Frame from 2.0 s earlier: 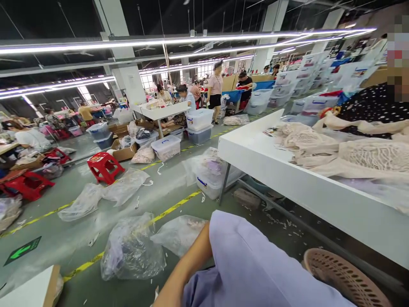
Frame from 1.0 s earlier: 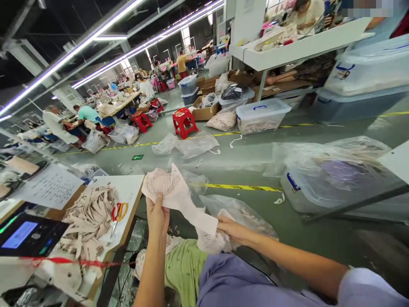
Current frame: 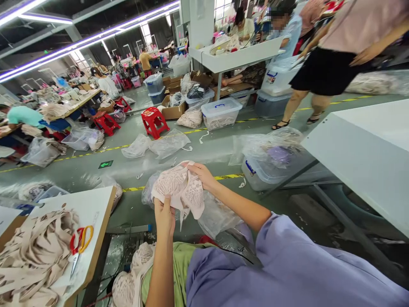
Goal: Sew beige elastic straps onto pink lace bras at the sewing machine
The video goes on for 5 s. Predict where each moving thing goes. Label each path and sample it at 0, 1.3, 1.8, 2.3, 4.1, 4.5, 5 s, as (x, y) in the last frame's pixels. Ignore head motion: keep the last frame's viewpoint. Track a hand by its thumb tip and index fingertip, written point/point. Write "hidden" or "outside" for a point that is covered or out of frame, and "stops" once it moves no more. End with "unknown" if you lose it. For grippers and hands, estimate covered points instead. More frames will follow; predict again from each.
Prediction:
pink lace bra: (180, 189) (215, 147) (201, 152) outside outside outside outside
right hand: (187, 166)/(183, 166) (224, 113)/(222, 115) (205, 132)/(203, 137) outside outside outside unknown

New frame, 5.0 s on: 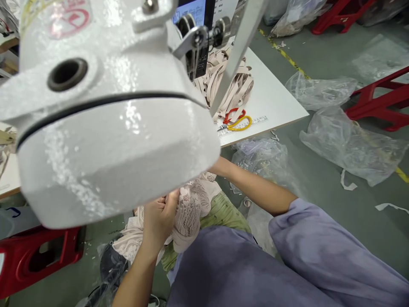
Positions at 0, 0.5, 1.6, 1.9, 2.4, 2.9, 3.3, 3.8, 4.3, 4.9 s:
pink lace bra: (190, 211) (189, 210) (189, 196) (185, 198) (186, 197) (186, 201) (184, 197) (183, 199) (180, 198) (179, 200)
left hand: (175, 188)/(179, 181) (177, 188)/(181, 181) (174, 191)/(177, 183) (170, 192)/(174, 185) (173, 190)/(176, 183) (169, 192)/(170, 180) (168, 188)/(169, 178) (167, 188)/(169, 178) (160, 188)/(162, 184) (161, 186)/(160, 187)

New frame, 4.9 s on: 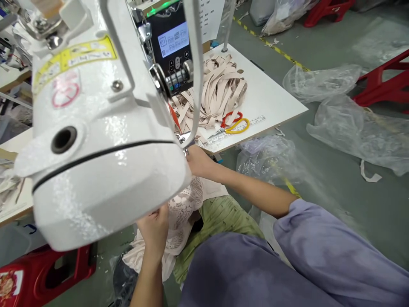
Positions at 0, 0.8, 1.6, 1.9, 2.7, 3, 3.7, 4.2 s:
pink lace bra: (183, 209) (186, 209) (198, 203) (198, 201) (204, 227) (203, 225) (203, 243) (196, 233)
left hand: (164, 196)/(164, 196) (173, 193)/(176, 195) (163, 212)/(165, 210) (158, 201)/(153, 197) (197, 222)/(200, 225) (190, 224)/(196, 217) (188, 230)/(192, 233) (187, 220)/(189, 218)
right hand: (173, 160)/(170, 160) (176, 160)/(174, 159) (275, 139)/(280, 143) (245, 160)/(249, 160) (203, 225)/(202, 222) (204, 214)/(203, 213) (201, 241)/(202, 241) (195, 233)/(191, 235)

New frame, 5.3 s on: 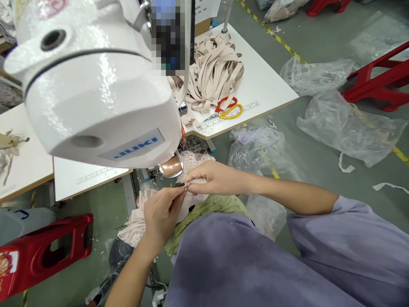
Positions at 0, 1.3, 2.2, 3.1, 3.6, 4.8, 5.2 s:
pink lace bra: (190, 194) (175, 190) (182, 180) (181, 173) (181, 171) (185, 193) (167, 212)
left hand: (181, 193)/(183, 192) (162, 180)/(169, 170) (166, 179)/(170, 166) (168, 175)/(170, 166) (168, 173)/(169, 164) (169, 193)/(176, 195) (156, 199)/(155, 208)
right hand: (190, 188)/(187, 193) (174, 166)/(177, 166) (183, 160)/(172, 157) (176, 156)/(163, 150) (181, 154)/(168, 154) (185, 199)/(192, 202) (162, 191)/(162, 193)

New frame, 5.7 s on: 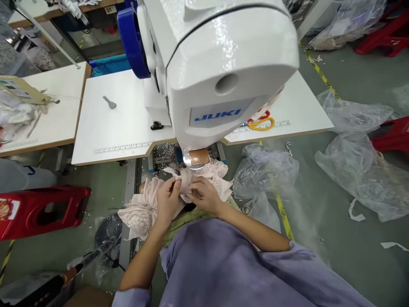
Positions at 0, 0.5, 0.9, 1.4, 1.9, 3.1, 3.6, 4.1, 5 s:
pink lace bra: (189, 185) (192, 188) (211, 178) (213, 181) (206, 184) (197, 187) (205, 182) (204, 182) (212, 165)
red and yellow scissors: (257, 123) (257, 123) (253, 117) (241, 131) (242, 188) (211, 190) (245, 146) (254, 116) (254, 116)
left hand: (182, 181)/(184, 181) (185, 179)/(189, 184) (189, 176)/(185, 188) (195, 175)/(194, 181) (193, 176)/(195, 183) (189, 177)/(190, 185) (177, 176)/(180, 171) (200, 184)/(196, 188) (194, 164)/(195, 156)
right hand: (188, 191)/(187, 189) (189, 183)/(184, 180) (255, 122)/(243, 116) (246, 133)/(239, 121) (245, 192)/(237, 177) (212, 196)/(206, 182) (243, 146)/(243, 140) (208, 210)/(197, 184) (200, 134)/(201, 134)

